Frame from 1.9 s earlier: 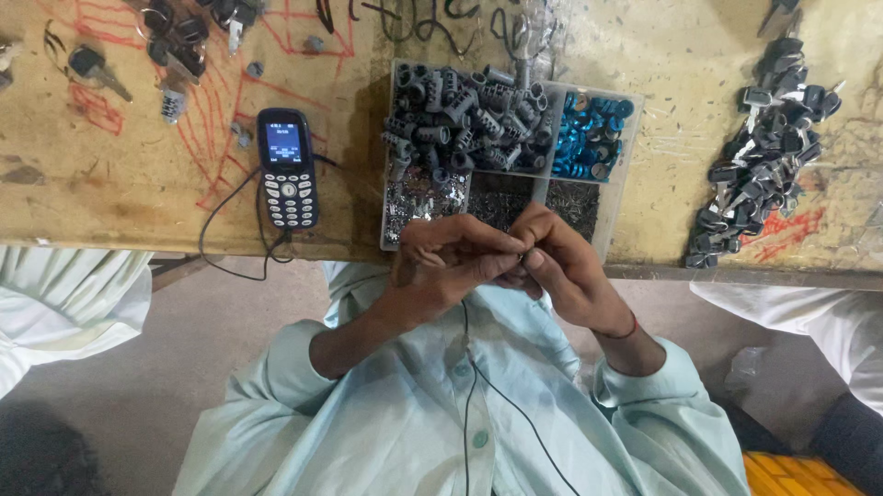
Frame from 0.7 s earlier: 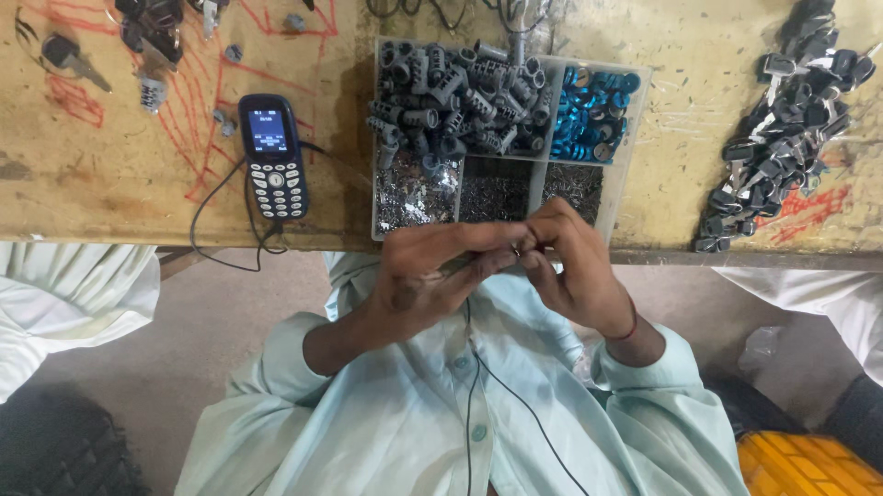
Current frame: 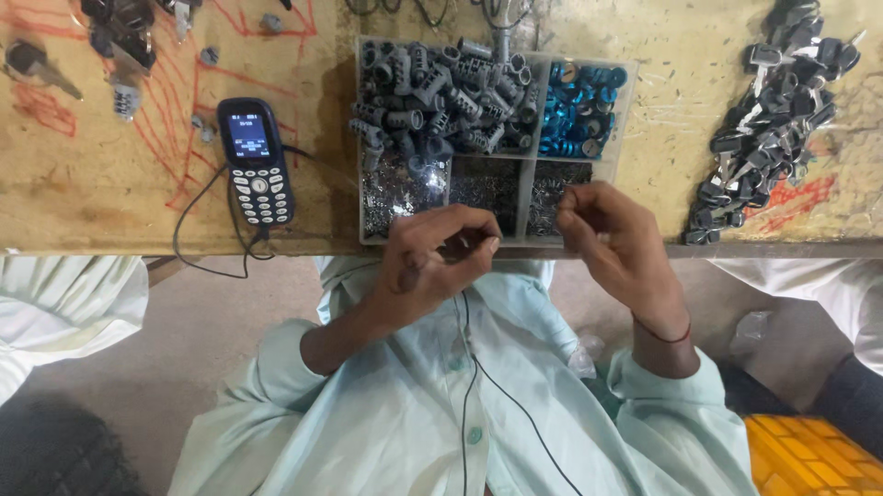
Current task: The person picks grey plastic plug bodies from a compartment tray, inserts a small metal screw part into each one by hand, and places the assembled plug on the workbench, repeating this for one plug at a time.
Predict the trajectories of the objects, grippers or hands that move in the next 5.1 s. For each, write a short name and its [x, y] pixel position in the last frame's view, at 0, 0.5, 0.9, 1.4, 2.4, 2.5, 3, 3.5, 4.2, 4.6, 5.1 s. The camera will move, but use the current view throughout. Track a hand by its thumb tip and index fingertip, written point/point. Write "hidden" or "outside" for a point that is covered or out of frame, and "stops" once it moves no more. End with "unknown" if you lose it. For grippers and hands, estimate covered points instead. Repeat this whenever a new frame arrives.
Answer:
grey slotted plug body: hidden hidden [526, 140] [513, 255] [516, 250] [516, 253] [505, 243] [511, 266] [520, 251] [515, 253] [518, 290]
shiny blue cap: hidden hidden hidden hidden hidden hidden hidden hidden [632, 100] [525, 253] [523, 260]
left hand: [490, 245]/[489, 234] [492, 266]/[495, 247] [489, 253]/[493, 253] [500, 249]/[501, 246] [505, 251]/[496, 254] [507, 260]/[493, 260] [499, 252]/[499, 232] [502, 266]/[508, 245] [513, 269]/[517, 241] [509, 266]/[514, 243] [511, 307]/[512, 287]
right hand: [552, 217]/[553, 209] [516, 259]/[530, 244] [537, 155]/[546, 129] [514, 267]/[518, 228] [528, 257]/[519, 234] [533, 254]/[525, 235] [570, 156]/[573, 145] [601, 108]/[606, 101] [615, 108]/[617, 95] [532, 265]/[539, 247] [578, 227]/[582, 213]

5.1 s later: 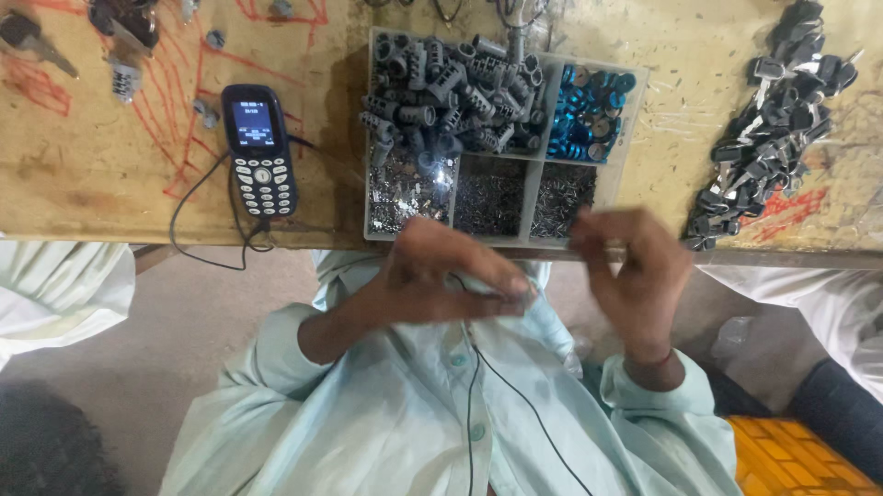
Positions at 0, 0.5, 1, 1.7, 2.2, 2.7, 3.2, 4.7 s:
grey slotted plug body: [527, 292] [519, 267] [510, 318] [512, 401] [520, 272] [508, 283] [517, 276] [518, 247]
shiny blue cap: [530, 262] [528, 269] [571, 230] [552, 253] [537, 271] [518, 281] [526, 276] [531, 248]
left hand: [519, 308]/[521, 288] [511, 283]/[507, 269] [496, 331]/[495, 315] [484, 408]/[489, 401] [494, 296]/[503, 282] [498, 297]/[488, 290] [523, 273]/[531, 253] [520, 256]/[538, 234]
right hand: [584, 231]/[589, 216] [538, 270]/[544, 261] [581, 235]/[582, 223] [527, 200]/[535, 192] [543, 290]/[531, 257] [528, 286]/[537, 236] [595, 245]/[588, 207] [707, 139]/[709, 144]

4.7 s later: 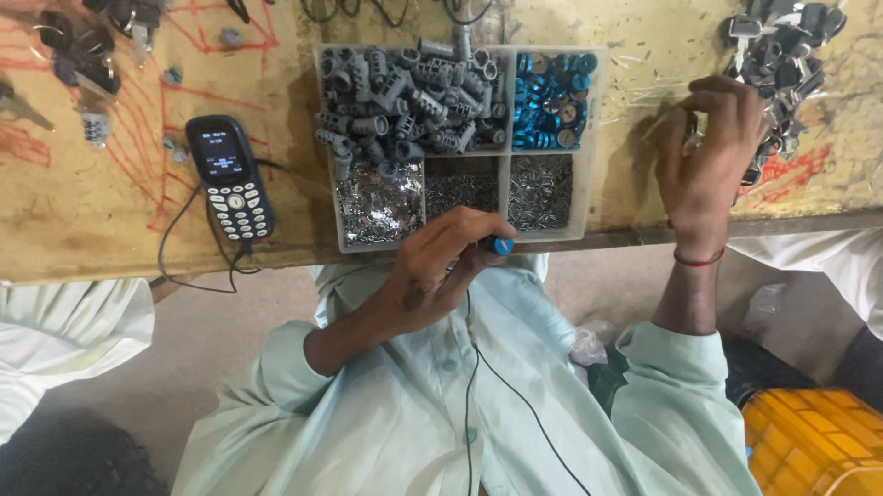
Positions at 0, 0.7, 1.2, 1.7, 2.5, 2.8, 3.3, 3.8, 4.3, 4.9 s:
grey slotted plug body: [490, 245] [482, 253] hidden hidden hidden hidden [490, 257] [521, 261] [508, 261] [613, 120]
shiny blue cap: [502, 245] [494, 251] [501, 237] [489, 236] hidden hidden [510, 256] [541, 258] [519, 261] [618, 135]
black-headed keys on a ring: [701, 124] [531, 247] [516, 222] [520, 204] [521, 255] [522, 278] [528, 259] [566, 254] [560, 263] [623, 159]
left hand: [495, 253]/[506, 231] [479, 254]/[486, 228] [474, 253]/[483, 218] [452, 243]/[464, 216] [489, 262]/[497, 238] [500, 279]/[503, 257] [510, 283]/[516, 246] [509, 287]/[519, 244] [492, 270]/[492, 248] [406, 230]/[398, 216]
right hand: [682, 110]/[684, 115] [515, 249]/[530, 222] [519, 229]/[520, 200] [505, 212]/[495, 191] [534, 276]/[510, 202] [546, 288]/[502, 226] [517, 290]/[514, 200] [553, 274]/[540, 193] [533, 262]/[528, 236] [625, 168]/[633, 132]

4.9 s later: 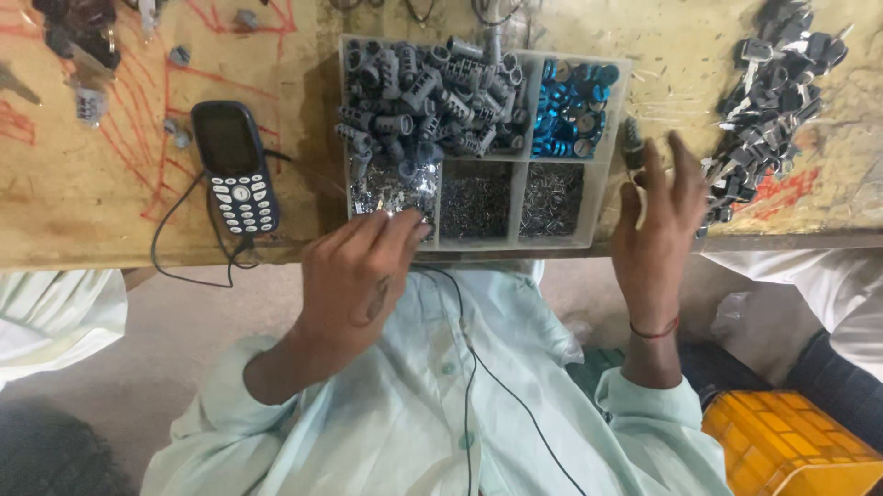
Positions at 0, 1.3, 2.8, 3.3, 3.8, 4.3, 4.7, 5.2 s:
small metal insert: hidden [425, 222] [478, 235] [499, 247] [497, 253] [501, 258] [495, 262] [489, 254]
left hand: [422, 231]/[415, 217] [423, 225]/[419, 211] [473, 238]/[478, 230] [486, 245]/[494, 235] [487, 256]/[494, 245] [486, 261]/[492, 255] [481, 268]/[485, 259] [479, 259]/[480, 254]
right hand: [642, 182]/[656, 147] [495, 221]/[501, 209] [560, 210]/[568, 201] [506, 252]/[519, 241] [509, 258]/[513, 248] [518, 258]/[518, 252] [507, 258]/[507, 252] [502, 250]/[501, 245]

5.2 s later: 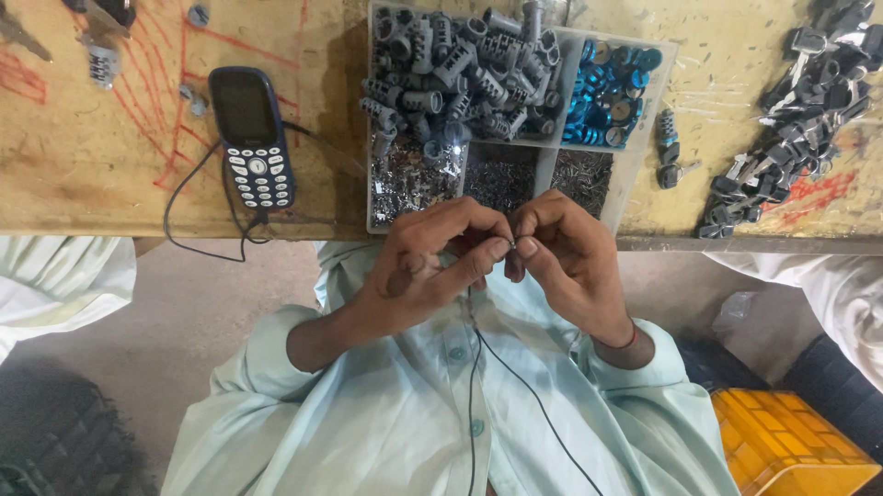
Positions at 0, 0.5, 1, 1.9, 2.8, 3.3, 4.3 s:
grey slotted plug body: [533, 19] [533, 19] [533, 19] [533, 19] [533, 19] [533, 19] outside
small metal insert: [512, 244] [500, 246] [506, 244] [505, 249] [495, 252] [517, 245] [517, 233]
left hand: [503, 248]/[503, 243] [489, 251]/[491, 237] [494, 249]/[496, 238] [501, 254]/[499, 237] [485, 263]/[495, 247] [504, 251]/[513, 247] [506, 238]/[508, 232]
right hand: [524, 240]/[523, 235] [515, 243]/[512, 236] [515, 253]/[517, 241] [520, 249]/[521, 243] [512, 260]/[518, 248] [545, 167]/[551, 143] outside

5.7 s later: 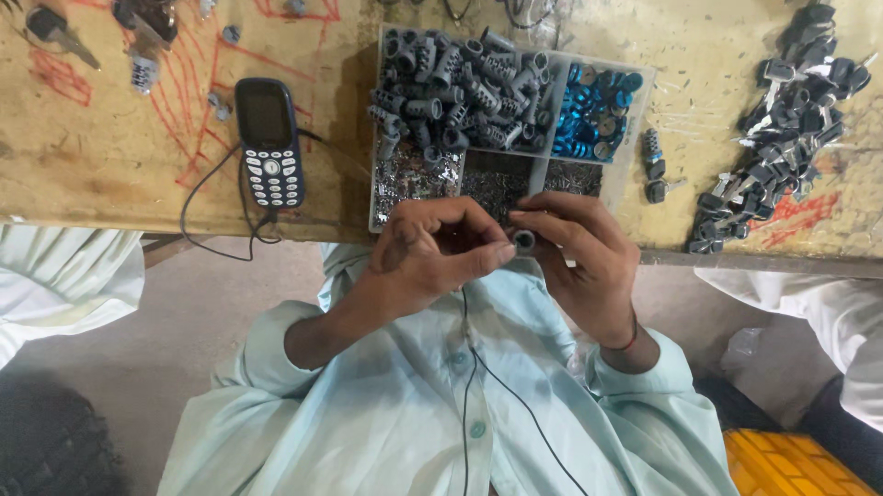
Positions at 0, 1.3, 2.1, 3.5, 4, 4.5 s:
shiny blue cap: hidden hidden [630, 99] [518, 242] [540, 239] [538, 249]
black-headed keys on a ring: hidden hidden hidden hidden [680, 200] [571, 222]
left hand: [506, 253]/[499, 247] [501, 241]/[494, 240] [512, 253]/[513, 239] [508, 255]/[522, 221] [521, 242]/[543, 219] [522, 261]/[531, 227]
right hand: [534, 238]/[523, 217] [527, 243]/[534, 230] [609, 87]/[600, 75] [516, 243]/[536, 217] [663, 196]/[689, 183] [570, 243]/[619, 243]

